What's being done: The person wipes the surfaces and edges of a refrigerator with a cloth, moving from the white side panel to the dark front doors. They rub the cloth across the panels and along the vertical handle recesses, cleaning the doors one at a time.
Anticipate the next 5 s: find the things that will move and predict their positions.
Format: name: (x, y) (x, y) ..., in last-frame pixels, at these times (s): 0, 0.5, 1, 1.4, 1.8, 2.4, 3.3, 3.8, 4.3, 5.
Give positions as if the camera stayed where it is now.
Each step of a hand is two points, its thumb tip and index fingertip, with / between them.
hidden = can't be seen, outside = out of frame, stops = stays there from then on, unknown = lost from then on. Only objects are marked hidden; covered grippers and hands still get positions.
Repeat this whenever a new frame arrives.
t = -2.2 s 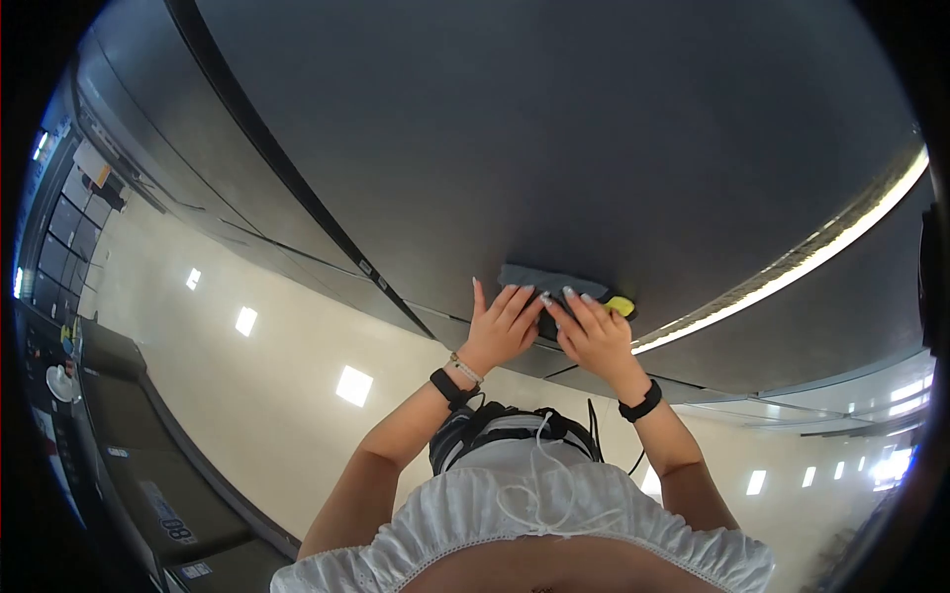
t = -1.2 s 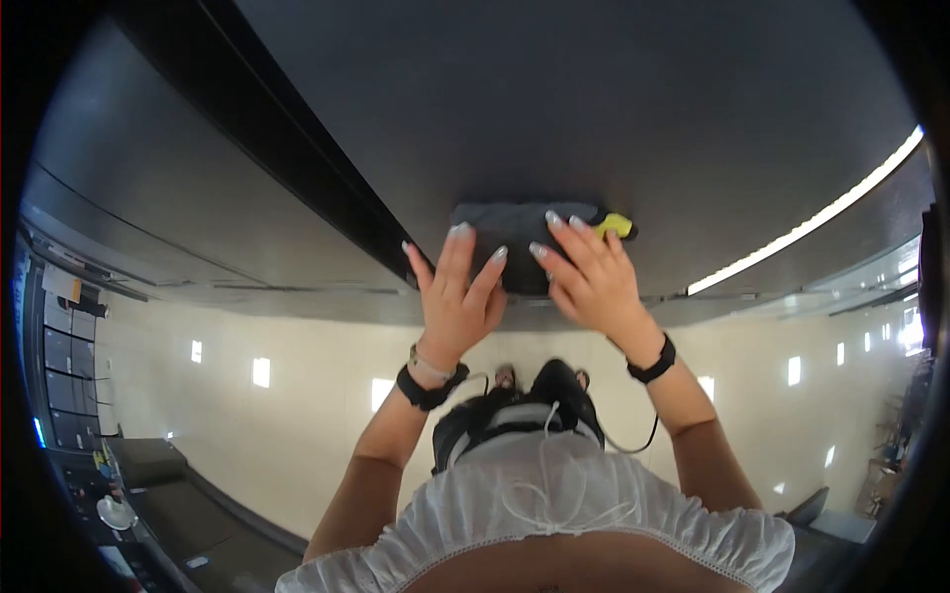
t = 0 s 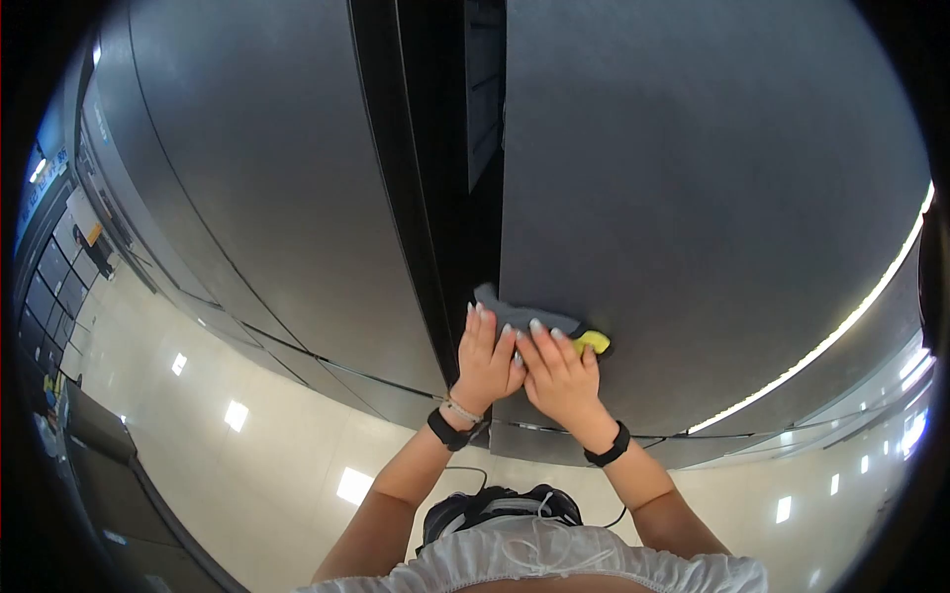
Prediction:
gray and yellow cleaning cloth: (537, 325) (518, 380) (530, 357) (519, 389) (594, 349) (539, 373) (807, 315) (753, 372) (799, 360) (776, 382)
left hand: (519, 355)/(507, 322) (505, 388)/(486, 351) (519, 376)/(506, 345) (509, 403)/(497, 376) (581, 387)/(590, 352) (536, 410)/(532, 382) (799, 351)/(813, 320) (738, 400)/(758, 381) (782, 397)/(790, 371) (762, 407)/(771, 391)
right hand: (531, 365)/(520, 336) (518, 420)/(498, 394) (525, 393)/(520, 370) (524, 420)/(513, 400) (594, 379)/(598, 351) (550, 405)/(545, 380) (800, 345)/(814, 316) (748, 390)/(761, 374) (802, 390)/(810, 375) (774, 394)/(780, 380)

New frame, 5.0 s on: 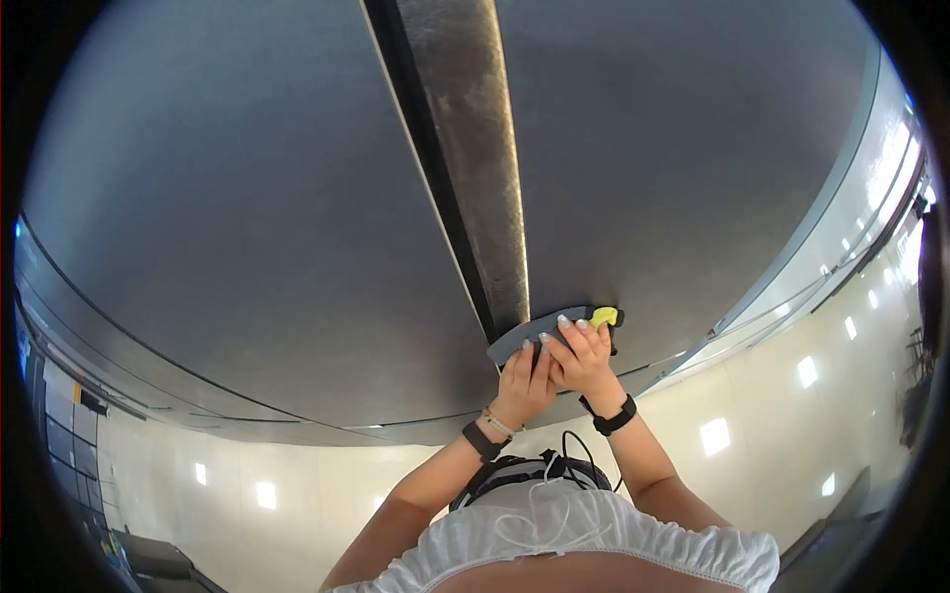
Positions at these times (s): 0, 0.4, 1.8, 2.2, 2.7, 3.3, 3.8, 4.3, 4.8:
gray and yellow cleaning cloth: (552, 331) (559, 314) (565, 332) (441, 325) (433, 354) (293, 386) (193, 381) (162, 379) (159, 385)
left hand: (552, 367)/(546, 347) (551, 358)/(552, 332) (600, 384)/(618, 346) (430, 385)/(430, 364) (432, 394)/(423, 366) (312, 438)/(301, 412) (213, 425)/(198, 409) (178, 411)/(168, 397) (161, 397)/(155, 391)
right hand: (551, 350)/(541, 333) (556, 337)/(549, 314) (572, 343)/(616, 306) (436, 354)/(462, 313) (432, 368)/(437, 346) (306, 392)/(287, 389) (199, 387)/(188, 386) (157, 394)/(153, 391) (156, 396)/(152, 388)

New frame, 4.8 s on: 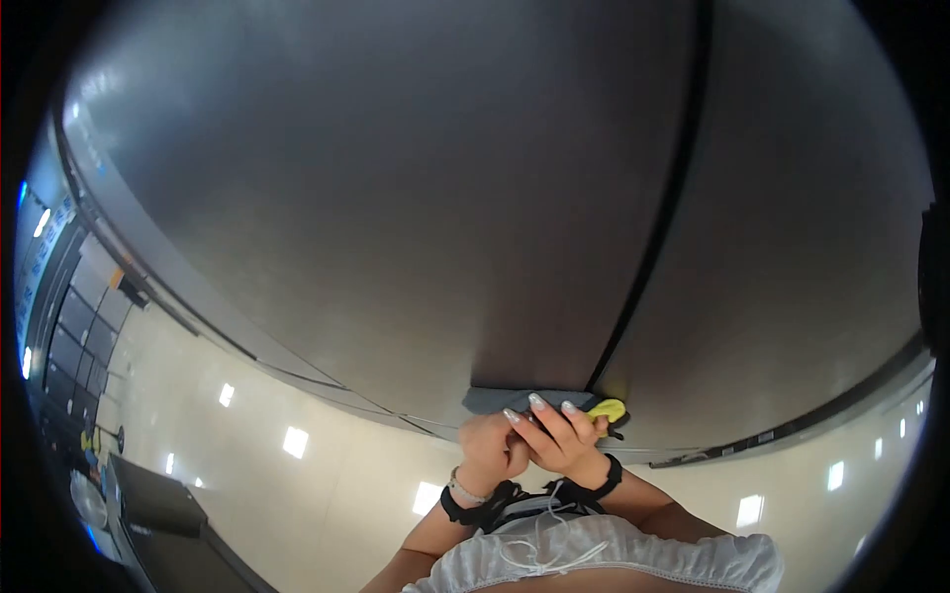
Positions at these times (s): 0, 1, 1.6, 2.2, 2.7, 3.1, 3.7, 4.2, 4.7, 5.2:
gray and yellow cleaning cloth: (542, 405) (439, 381) (422, 392) (544, 416) (602, 395) (737, 418) (801, 404) (805, 394) (763, 412) (796, 392)
left hand: (518, 428)/(517, 419) (444, 424)/(455, 395) (430, 425)/(418, 396) (551, 453)/(564, 432) (606, 447)/(623, 420) (733, 452)/(758, 437) (792, 444)/(811, 429) (793, 439)/(811, 424) (758, 446)/(778, 432) (783, 431)/(802, 415)
right hand: (521, 432)/(512, 413) (425, 398)/(416, 372) (435, 417)/(413, 390) (532, 429)/(536, 411) (589, 415)/(586, 394) (712, 420)/(728, 410) (786, 419)/(807, 401) (790, 415)/(811, 394) (747, 425)/(763, 410) (781, 413)/(804, 388)

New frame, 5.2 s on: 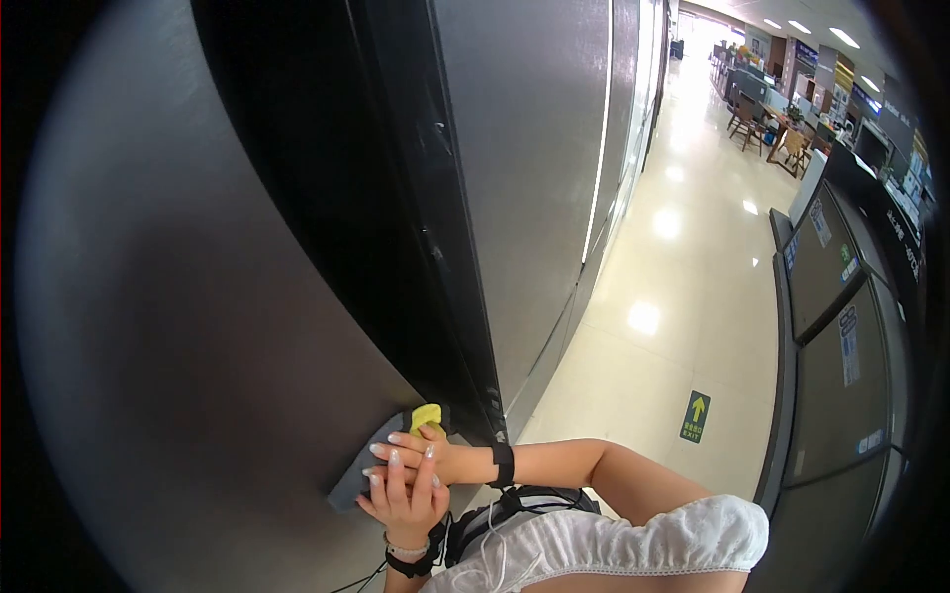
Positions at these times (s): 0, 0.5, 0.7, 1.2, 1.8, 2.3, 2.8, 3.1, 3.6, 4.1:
gray and yellow cleaning cloth: (383, 457) (413, 470) (391, 461) (415, 463) (360, 442) (414, 460) (400, 437) (405, 437) (418, 438) (393, 452)
left hand: (427, 479)/(423, 455) (453, 482)/(447, 466) (443, 478)/(435, 459) (454, 479)/(446, 460) (413, 487)/(396, 460) (442, 481)/(431, 463) (436, 472)/(425, 444) (428, 480)/(411, 451) (426, 485)/(420, 449) (416, 505)/(405, 475)
right hand: (391, 484)/(366, 466) (432, 491)/(405, 480) (415, 483)/(387, 473) (438, 484)/(410, 471) (377, 472)/(344, 452) (426, 475)/(407, 469) (403, 462)/(388, 443) (406, 459)/(407, 432) (427, 467)/(426, 445) (404, 489)/(392, 472)

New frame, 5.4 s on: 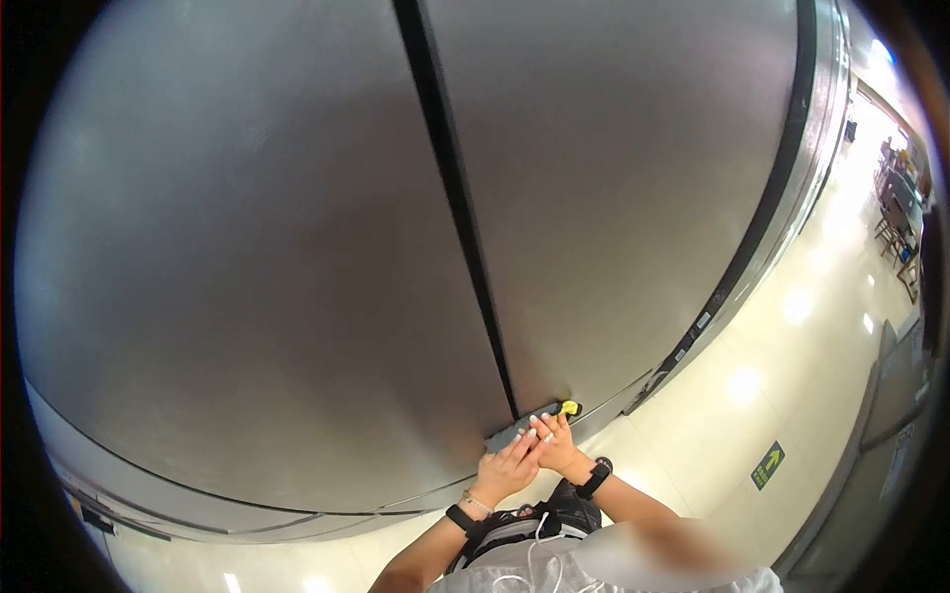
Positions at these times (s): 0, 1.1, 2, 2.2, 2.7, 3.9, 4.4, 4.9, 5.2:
gray and yellow cleaning cloth: (531, 428) (672, 309) (680, 317) stops
left hand: (536, 460)/(547, 441) (685, 348)/(694, 328) (667, 400)/(669, 392) (660, 410)/(664, 402) (656, 405)/(664, 396) (658, 410)/(654, 409) (664, 406)/(658, 407) (658, 410)/(654, 411) (656, 411)/(652, 411)
right hand: (523, 443)/(521, 434) (659, 326)/(666, 305) (673, 328)/(679, 306) (672, 328)/(677, 307) (670, 331)/(674, 310) stops

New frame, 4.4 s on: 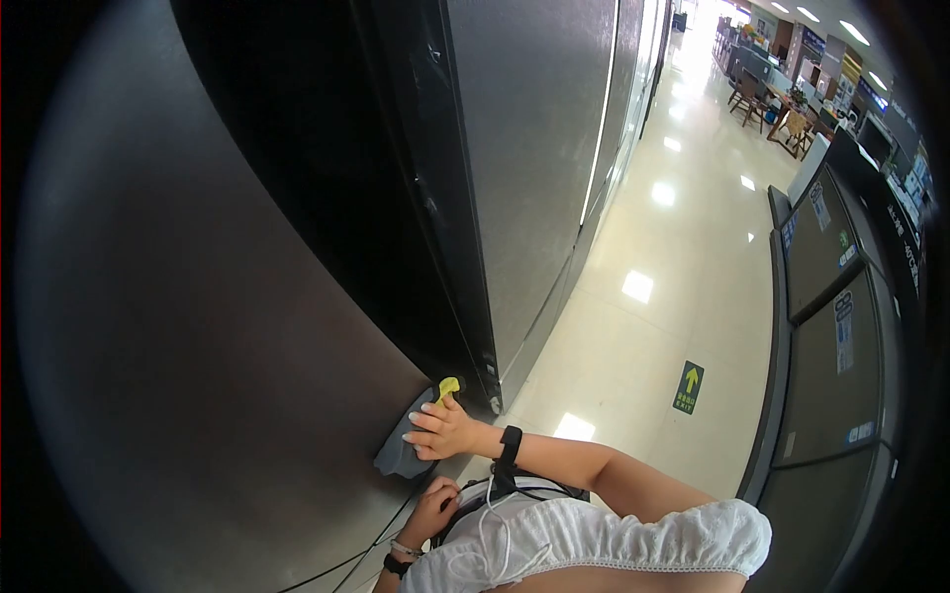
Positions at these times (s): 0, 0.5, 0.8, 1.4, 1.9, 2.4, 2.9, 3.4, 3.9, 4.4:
gray and yellow cleaning cloth: (411, 433) (412, 433) (412, 433) (411, 435) (404, 435) (422, 428) (399, 413) (420, 407) (391, 456) (338, 554)
left hand: (462, 499)/(458, 499) (458, 501)/(456, 501) (458, 501)/(455, 500) (457, 501)/(456, 500) (452, 495)/(451, 489) (439, 463)/(436, 455) (445, 441)/(439, 425) (458, 438)/(460, 414) (424, 490)/(421, 472) (376, 576)/(369, 563)
right hand: (415, 447)/(397, 435) (415, 446)/(397, 435) (417, 445)/(397, 435) (413, 446)/(397, 435) (409, 445)/(391, 433) (425, 452)/(409, 434) (393, 433)/(382, 411) (416, 428)/(416, 405) (376, 469)/(378, 451) (318, 559)/(310, 551)

